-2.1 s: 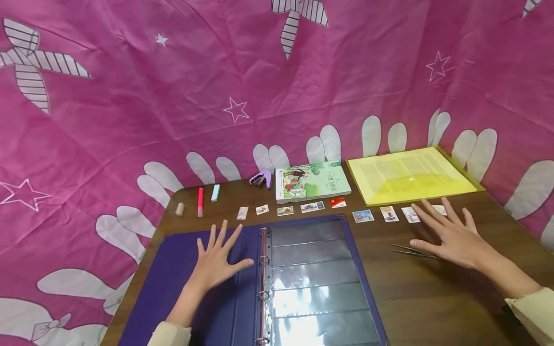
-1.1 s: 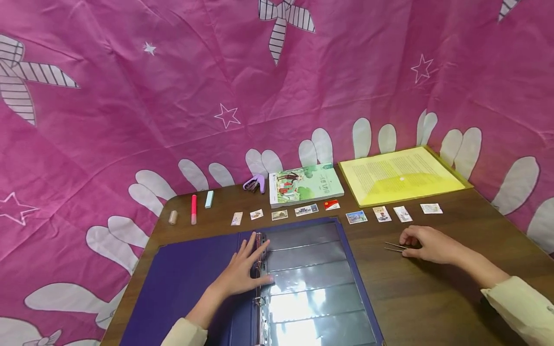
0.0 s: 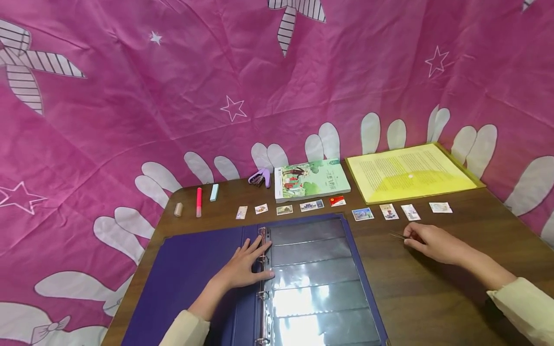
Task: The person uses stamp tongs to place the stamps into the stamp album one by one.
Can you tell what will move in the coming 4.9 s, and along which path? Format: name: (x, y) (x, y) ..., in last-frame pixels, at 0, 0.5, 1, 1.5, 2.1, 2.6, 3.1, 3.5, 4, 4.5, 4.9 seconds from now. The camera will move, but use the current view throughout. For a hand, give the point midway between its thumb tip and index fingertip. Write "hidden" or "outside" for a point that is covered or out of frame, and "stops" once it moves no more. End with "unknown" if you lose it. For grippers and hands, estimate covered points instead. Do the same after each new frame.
metal stamp tongs: (403, 237) (398, 218) (431, 193) (458, 197) (456, 205) (457, 206) (457, 207) (456, 207) (457, 208) (458, 204) (449, 198)
pale landscape-format stamp: (441, 208) (441, 208) (441, 208) (441, 208) (441, 208) (441, 208) (441, 208) (440, 208) (439, 208) (440, 205) (430, 201)
right hand: (404, 241) (397, 223) (433, 195) (461, 200) (458, 207) (460, 208) (459, 208) (458, 209) (459, 210) (461, 207) (452, 199)

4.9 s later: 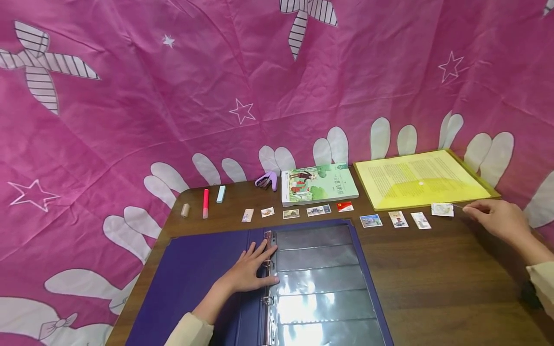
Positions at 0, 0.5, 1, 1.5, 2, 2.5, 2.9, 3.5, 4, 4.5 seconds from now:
metal stamp tongs: (461, 207) (419, 196) (372, 197) (344, 199) (330, 202) (317, 207) (308, 212) (304, 226) (302, 226) (301, 230)
pale landscape-format stamp: (442, 210) (400, 200) (356, 202) (329, 205) (316, 209) (303, 213) (296, 219) (293, 235) (291, 233) (289, 238)
right hand: (464, 208) (423, 199) (374, 200) (345, 202) (331, 206) (317, 209) (308, 215) (305, 227) stops

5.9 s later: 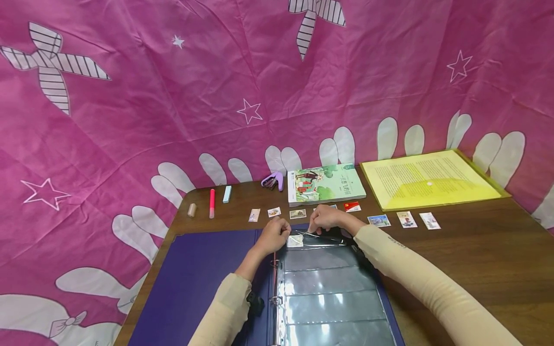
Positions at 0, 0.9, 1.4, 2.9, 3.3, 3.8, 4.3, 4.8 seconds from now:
metal stamp tongs: (306, 234) (312, 228) (322, 214) (439, 209) (442, 213) stops
right hand: (309, 233) (314, 227) (321, 217) (440, 212) (442, 217) stops

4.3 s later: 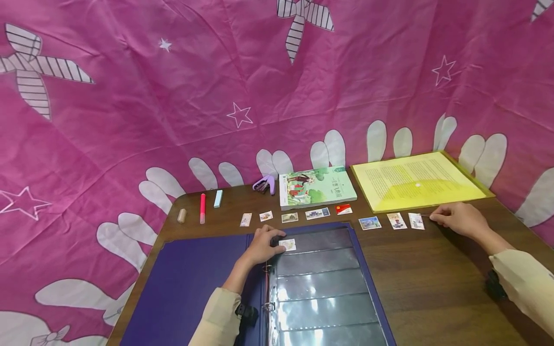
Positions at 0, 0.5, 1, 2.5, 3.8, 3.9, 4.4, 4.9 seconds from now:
metal stamp tongs: (428, 216) (431, 214) (419, 208) (343, 205) (316, 225) stops
white portrait-format stamp with purple-gray picture: (416, 221) (419, 221) (407, 215) (331, 213) (306, 235) stops
left hand: (283, 242) (284, 242) (284, 243) (297, 240) (293, 237) stops
right hand: (429, 218) (433, 217) (422, 211) (344, 206) (316, 226) stops

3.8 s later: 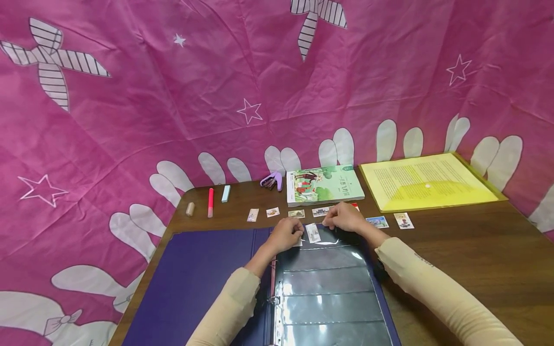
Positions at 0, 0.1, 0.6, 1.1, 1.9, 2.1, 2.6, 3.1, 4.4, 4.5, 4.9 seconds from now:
metal stamp tongs: (323, 223) (323, 223) (324, 226) (322, 224) (323, 228) (323, 229) (328, 221) (353, 209) (418, 213) stops
right hand: (323, 224) (323, 225) (323, 227) (322, 225) (325, 228) (325, 228) (329, 221) (354, 208) (418, 215) stops

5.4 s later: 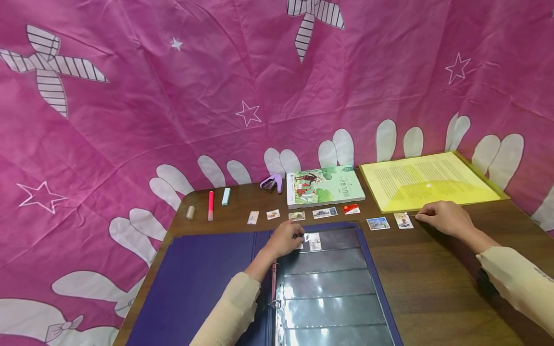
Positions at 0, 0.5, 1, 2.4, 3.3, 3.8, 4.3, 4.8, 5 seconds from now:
metal stamp tongs: (415, 215) (414, 214) (414, 213) (376, 207) (341, 212) (343, 217) (340, 216) (338, 219) (338, 221)
cream stamp with dark figure: (403, 221) (403, 220) (403, 220) (364, 214) (332, 220) (331, 223) (331, 223) (329, 226) (330, 229)
right hand: (415, 219) (416, 218) (417, 217) (378, 209) (343, 215) (344, 219) (341, 218) (338, 221) (339, 222)

